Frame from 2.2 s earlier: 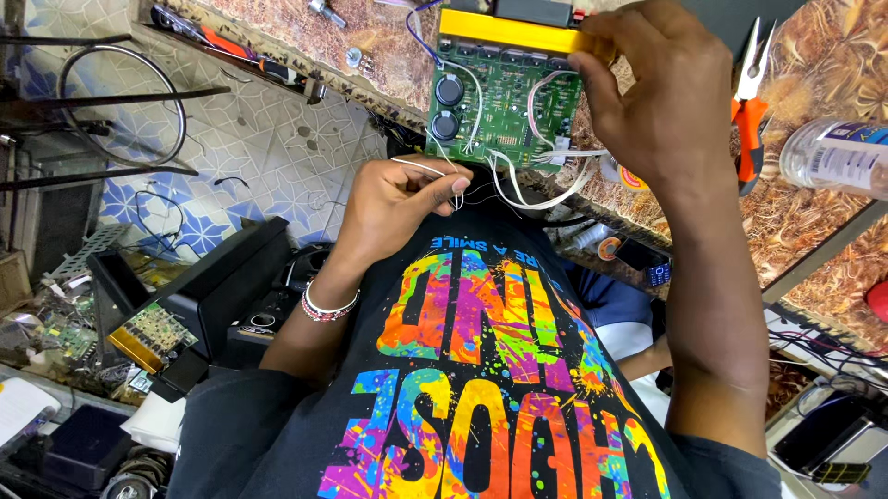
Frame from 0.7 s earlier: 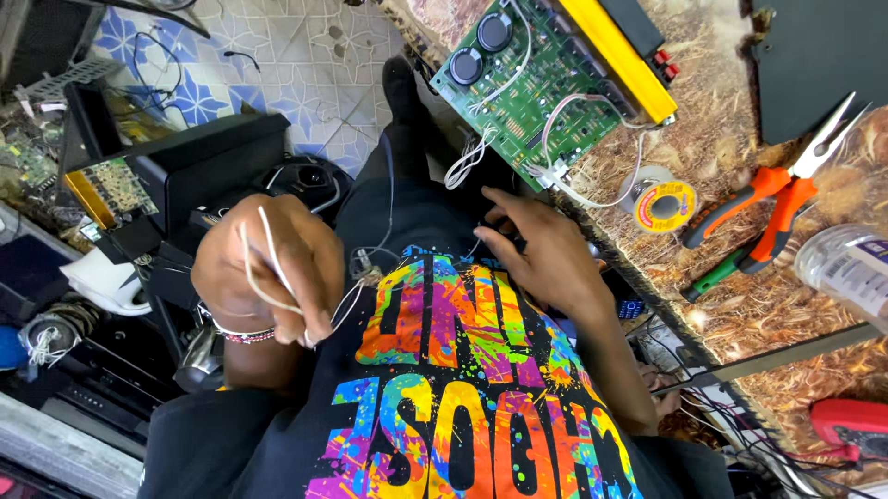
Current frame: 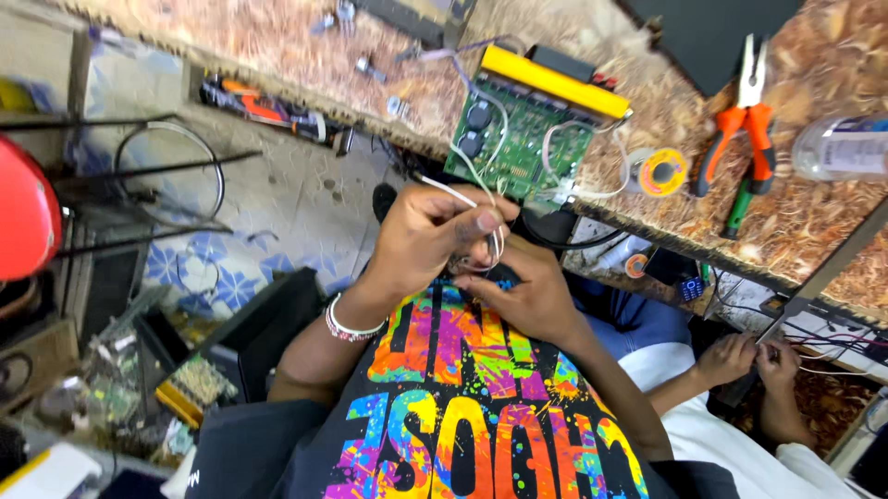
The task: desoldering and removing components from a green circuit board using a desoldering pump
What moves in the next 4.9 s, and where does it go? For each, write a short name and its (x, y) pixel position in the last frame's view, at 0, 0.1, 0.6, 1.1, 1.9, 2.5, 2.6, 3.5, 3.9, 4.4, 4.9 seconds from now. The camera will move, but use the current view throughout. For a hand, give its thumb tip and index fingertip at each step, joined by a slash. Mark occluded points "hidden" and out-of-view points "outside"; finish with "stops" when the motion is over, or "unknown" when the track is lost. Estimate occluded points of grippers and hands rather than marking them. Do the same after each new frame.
thin white wire: (486, 222) (489, 219) (489, 225) (541, 247) (551, 243) (541, 244) (539, 238) (527, 230) (540, 221) (506, 264) (487, 246)
left hand: (501, 216)/(511, 211) (497, 216)/(507, 211) (485, 190)/(496, 180) (539, 240)/(569, 210) (560, 264)/(566, 249) (565, 238)/(574, 232) (562, 229)/(573, 220) (556, 221)/(573, 204) (548, 239)/(563, 226) (509, 275)/(518, 260) (506, 258)/(505, 244)
right hand: (455, 283)/(470, 262) (459, 279)/(470, 262) (496, 289)/(503, 271) (537, 277)/(537, 271) (541, 285)/(553, 262) (531, 294)/(546, 274) (525, 294)/(538, 274) (502, 273)/(508, 256) (514, 284)/(523, 240) (526, 270)/(525, 257) (533, 248)/(526, 247)

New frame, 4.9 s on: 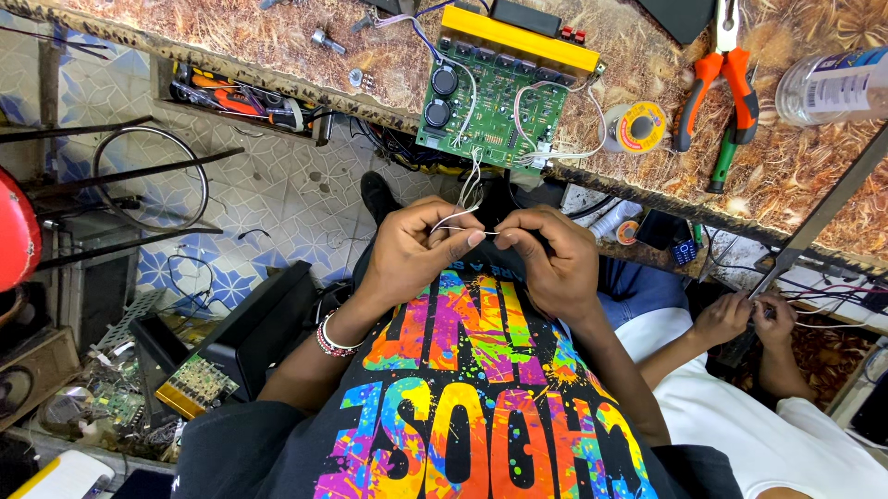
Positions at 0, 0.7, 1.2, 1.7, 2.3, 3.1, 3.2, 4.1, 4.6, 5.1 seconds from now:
thin white wire: (461, 225) (459, 170) (484, 154) (486, 154) (494, 167) (467, 167) (467, 169) (455, 179) (443, 172) (466, 166)
left hand: (481, 235)/(479, 221) (485, 173)/(481, 163) (501, 157)/(494, 153) (496, 154)/(493, 148) (502, 164)/(505, 153) (475, 162)/(487, 148) (479, 168)/(488, 152) (477, 185)/(483, 170) (464, 178)/(473, 161) (489, 165)/(487, 155)
right hand: (508, 223)/(501, 223) (536, 182)/(563, 169) (532, 170)/(554, 166) (534, 172)/(552, 165) (530, 178)/(559, 163) (512, 204)/(509, 198) (515, 201)/(512, 195) (466, 228)/(463, 203) (445, 235)/(442, 219) (530, 196)/(527, 186)

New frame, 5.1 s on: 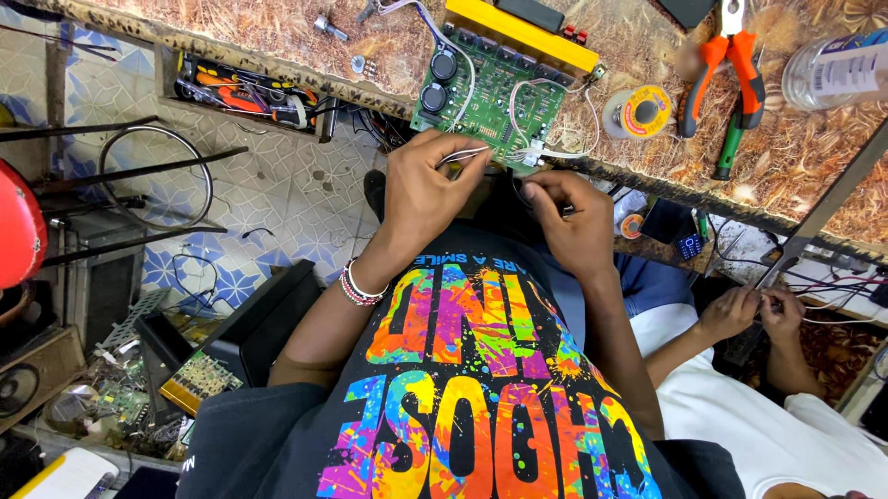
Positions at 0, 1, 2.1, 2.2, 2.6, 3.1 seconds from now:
green circuit board with yellow heatsink: (502, 83) (502, 83) (507, 86) (512, 85) (576, 52) (521, 15)
thin white wire: (465, 154) (475, 152) (496, 178) (504, 174) (546, 44) outside
left hand: (487, 153)/(486, 143) (485, 151)/(490, 142) (504, 168)/(510, 157) (518, 164)/(523, 154) (564, 61)/(567, 53) outside
right hand: (530, 186)/(527, 175) (535, 184)/(534, 174) (539, 174)/(562, 147) (546, 171)/(573, 137) (599, 92)/(616, 60) (628, 6)/outside

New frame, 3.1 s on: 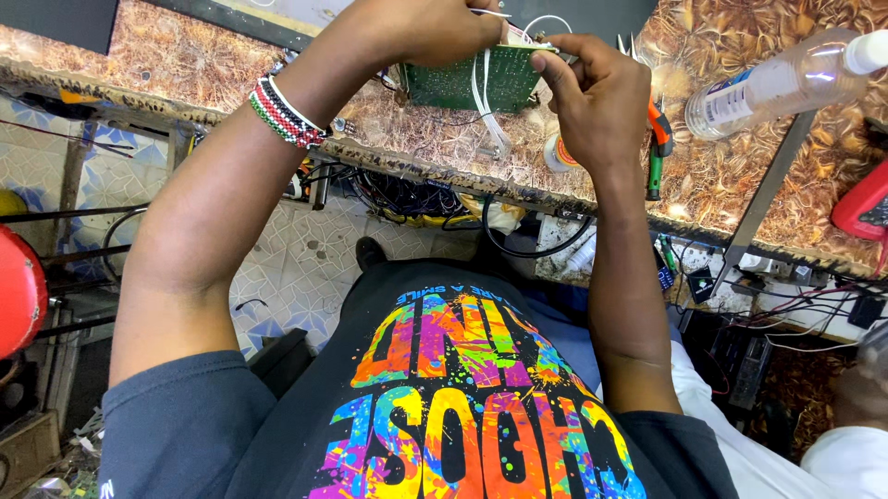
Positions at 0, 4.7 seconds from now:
right hand: (539, 55)/(543, 45) (625, 152)/(636, 128)

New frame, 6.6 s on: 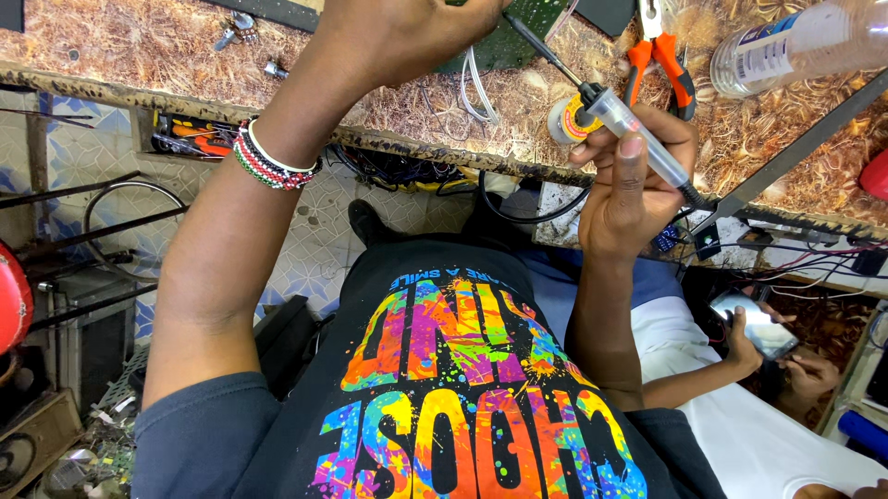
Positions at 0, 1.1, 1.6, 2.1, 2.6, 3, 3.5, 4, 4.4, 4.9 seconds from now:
green circuit board with yellow heatsink: (506, 36) (506, 37) (505, 36) (507, 41) (510, 48) (458, 103) (450, 122) (450, 130) stops
thin white wire: hidden hidden hidden hidden (477, 32) (471, 176) (430, 202) (386, 227) (396, 222) (422, 212)
soldering iron with clear handle: (617, 118) (644, 137) (652, 136) (615, 128) (688, 120) (580, 125) (572, 170) (567, 189) (561, 231) (500, 205)
right hand: (630, 142)/(642, 110) (670, 164)/(674, 142) (670, 169)/(684, 137) (628, 150)/(643, 117) (649, 169)/(656, 135) (520, 159)/(546, 154) (507, 182)/(530, 192) (507, 191)/(524, 203) (514, 260)/(520, 251) (437, 249)/(445, 250)

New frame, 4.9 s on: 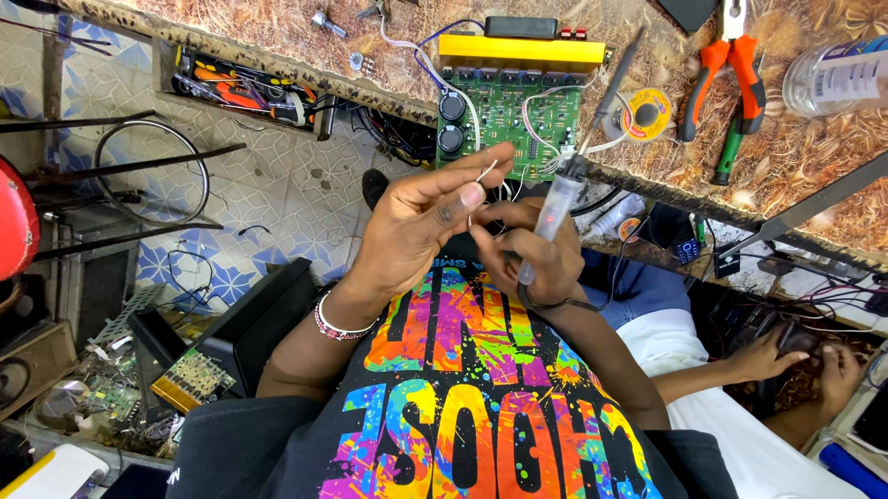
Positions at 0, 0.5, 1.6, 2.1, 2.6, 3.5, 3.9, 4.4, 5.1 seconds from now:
thin white wire: (479, 187) (507, 182) (518, 196) (512, 190) (499, 203) (523, 239) (469, 205) hidden hidden
soldering iron with clear handle: (565, 191) (584, 179) (602, 173) (575, 198) (562, 208) (682, 172) (706, 180) (685, 182) (668, 180)
left hand: (484, 190)/(502, 168) (485, 229)/(495, 188) (472, 211)/(469, 210) (498, 199)/(500, 179) (503, 205)/(508, 183) (521, 240)/(528, 223) (496, 197)/(497, 185) (514, 163)/(514, 171) (516, 156)/(510, 172)
right hand: (487, 228)/(497, 231) (485, 217)/(518, 237) (500, 216)/(554, 229) (483, 251)/(503, 252) (481, 258)/(516, 266) (547, 251)/(598, 253) (588, 214)/(631, 234) (594, 202)/(618, 220) (559, 183)/(597, 197)

